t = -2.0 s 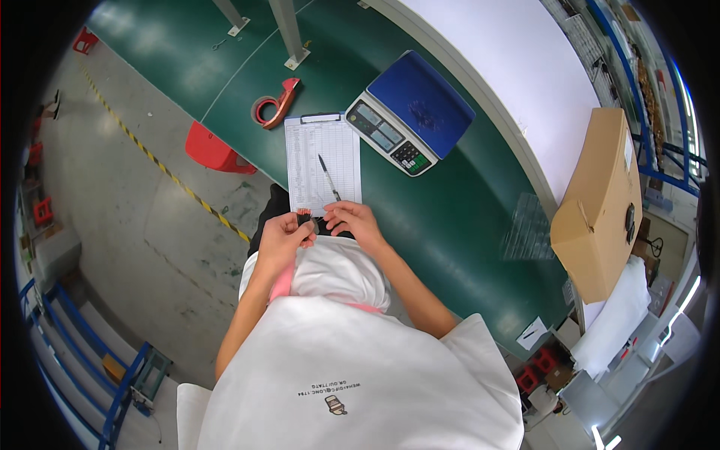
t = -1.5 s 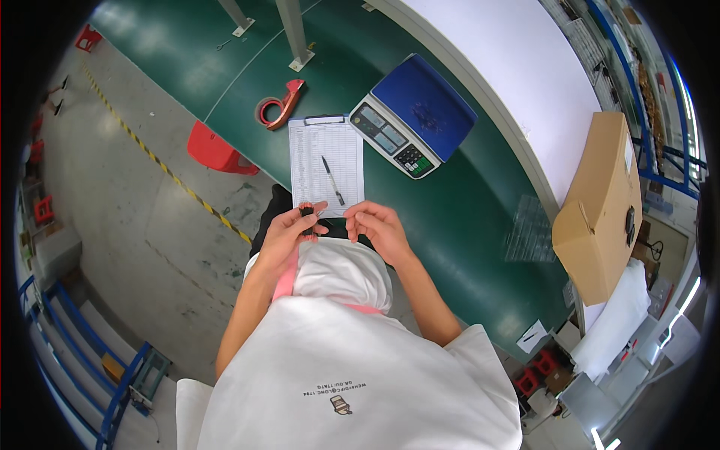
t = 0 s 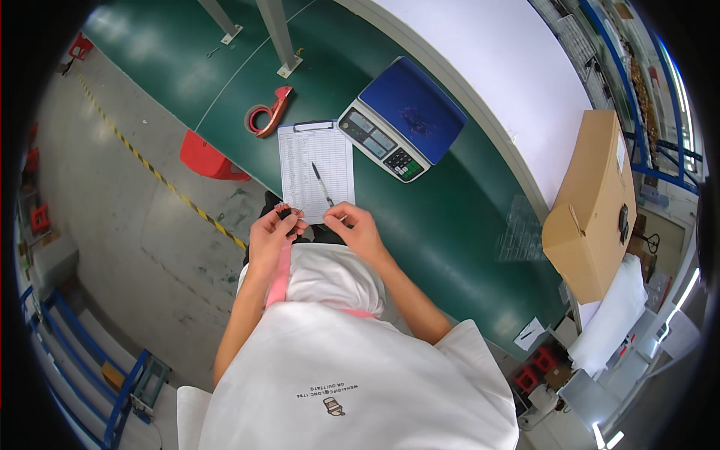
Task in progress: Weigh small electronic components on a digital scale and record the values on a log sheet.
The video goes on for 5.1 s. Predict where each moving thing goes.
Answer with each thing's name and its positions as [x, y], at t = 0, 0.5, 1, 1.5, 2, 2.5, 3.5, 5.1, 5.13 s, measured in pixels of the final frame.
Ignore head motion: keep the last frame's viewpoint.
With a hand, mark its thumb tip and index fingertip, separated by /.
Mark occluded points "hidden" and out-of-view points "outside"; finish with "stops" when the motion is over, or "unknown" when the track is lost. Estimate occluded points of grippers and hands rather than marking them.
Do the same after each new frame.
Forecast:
bundle of short black wires with red tips: [286, 215] [295, 214] [295, 214] [302, 212] [306, 212] [304, 215] [317, 218] [322, 230] [323, 229]
left hand: [293, 216]/[300, 215] [302, 216]/[309, 214] [303, 217]/[307, 216] [310, 215]/[315, 213] [315, 214]/[318, 213] [314, 219]/[316, 220] [325, 225]/[333, 221] [331, 231]/[334, 234] [330, 232]/[334, 234]
right hand: [328, 219]/[327, 217] [323, 209]/[318, 212] [416, 128]/[414, 126] [336, 203]/[329, 207] [328, 214]/[323, 214] [370, 180]/[368, 181] [340, 219]/[337, 224] [426, 119]/[423, 119] [428, 119]/[425, 118]

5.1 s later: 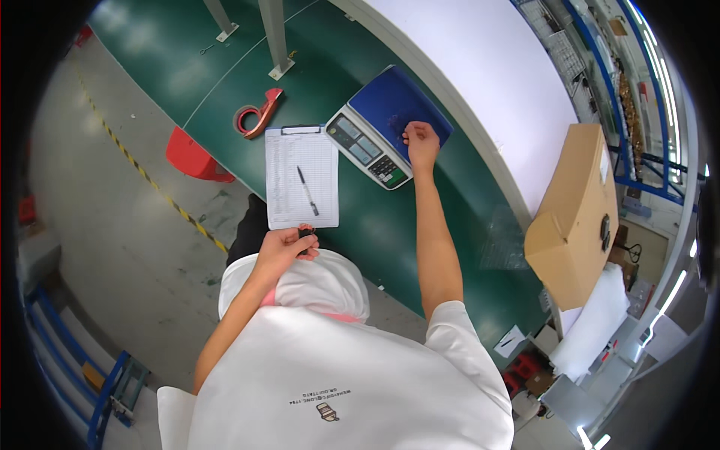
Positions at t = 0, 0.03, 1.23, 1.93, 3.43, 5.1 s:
bundle of short black wires with red tips: [306, 233] [308, 232] [290, 220] [302, 219] stops
left hand: [315, 234]/[319, 238] [314, 235]/[318, 238] [297, 224]/[302, 224] [309, 224]/[314, 221] stops
right hand: [412, 126]/[409, 126] [414, 126]/[411, 125] [361, 161]/[357, 166] [318, 213]/[315, 211] [317, 218]/[317, 215] [314, 221]/[313, 220]

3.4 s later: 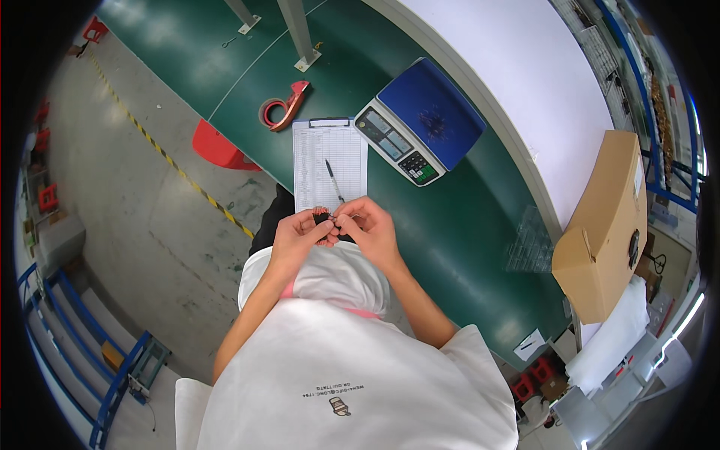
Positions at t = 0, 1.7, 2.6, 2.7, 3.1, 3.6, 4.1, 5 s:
right hand: [342, 217]/[343, 214] [339, 218]/[338, 217] [337, 220]/[334, 218] [337, 220]/[334, 218] [335, 220]/[333, 219] [335, 225]/[333, 221] [333, 224]/[332, 220] [330, 213]/[328, 209]

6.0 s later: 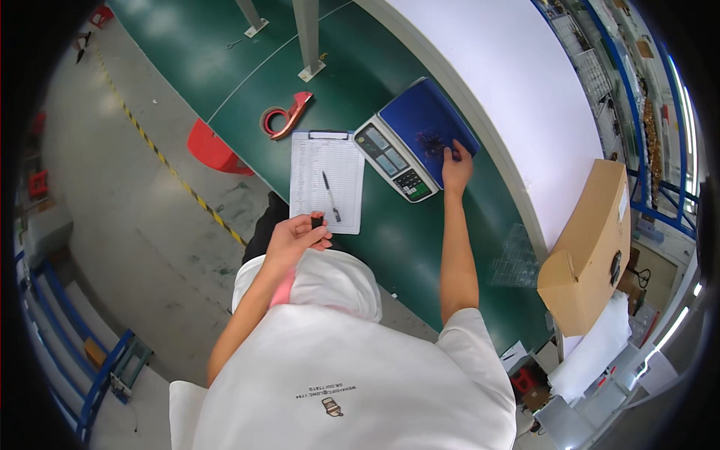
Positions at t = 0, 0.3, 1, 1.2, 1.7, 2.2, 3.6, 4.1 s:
bundle of short black wires with red tips: [317, 222] [323, 223] [318, 233] [314, 233] [316, 237] [320, 239] [321, 229] [325, 231]
left hand: [321, 228]/[324, 222] [326, 230]/[330, 220] [324, 241]/[330, 234] [319, 237]/[325, 235] [325, 242]/[329, 238] [326, 243]/[331, 239] [324, 234]/[331, 234] [328, 236]/[337, 234]
right hand: [445, 149]/[452, 143] [351, 211]/[348, 206] [335, 233]/[332, 232] [335, 234]/[331, 234] [333, 240]/[330, 237] [333, 239]/[332, 236] [412, 164]/[416, 156] [339, 230]/[339, 227]

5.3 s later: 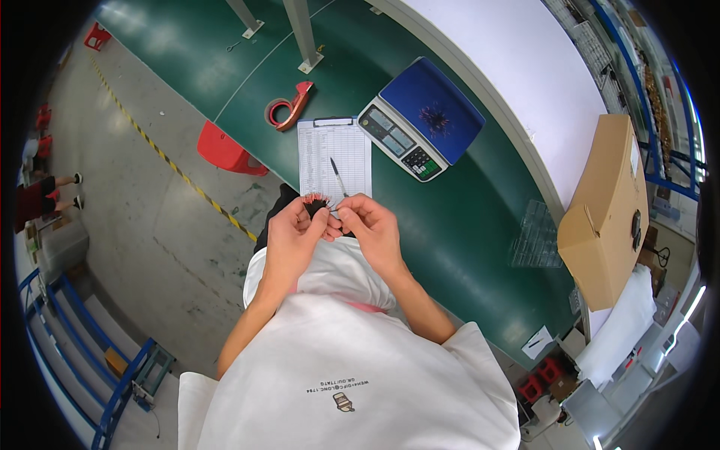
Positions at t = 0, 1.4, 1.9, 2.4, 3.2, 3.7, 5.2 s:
bundle of short black wires with red tips: [316, 207] [328, 212] [328, 216] [326, 217] [303, 216] [281, 182] [300, 142]
left hand: [323, 211]/[327, 205] [334, 215]/[336, 213] [337, 218]/[339, 214] [336, 219]/[337, 217] [312, 218]/[315, 214] [293, 182]/[294, 184] [312, 144]/[309, 142]
right hand: [343, 212]/[339, 211] [360, 198]/[351, 196] [347, 213]/[342, 210] [348, 216]/[343, 214] [447, 126]/[444, 128] [393, 215]/[391, 218] [423, 165]/[450, 169]

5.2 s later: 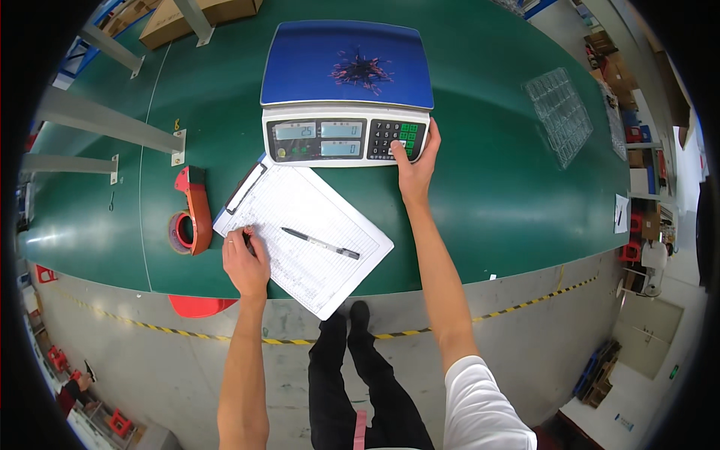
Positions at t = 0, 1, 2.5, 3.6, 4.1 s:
bundle of short black wires with red tips: [246, 237] [245, 238] [310, 113] [310, 88] [310, 88]
left hand: [251, 234]/[246, 234] [249, 235]/[244, 231] [316, 118]/[310, 114] [273, 393]/[278, 403] [280, 358]/[289, 378]
right hand: [395, 142]/[429, 120] [399, 143]/[424, 120] [438, 382]/[440, 380] [423, 278]/[426, 287] [411, 252]/[416, 253]

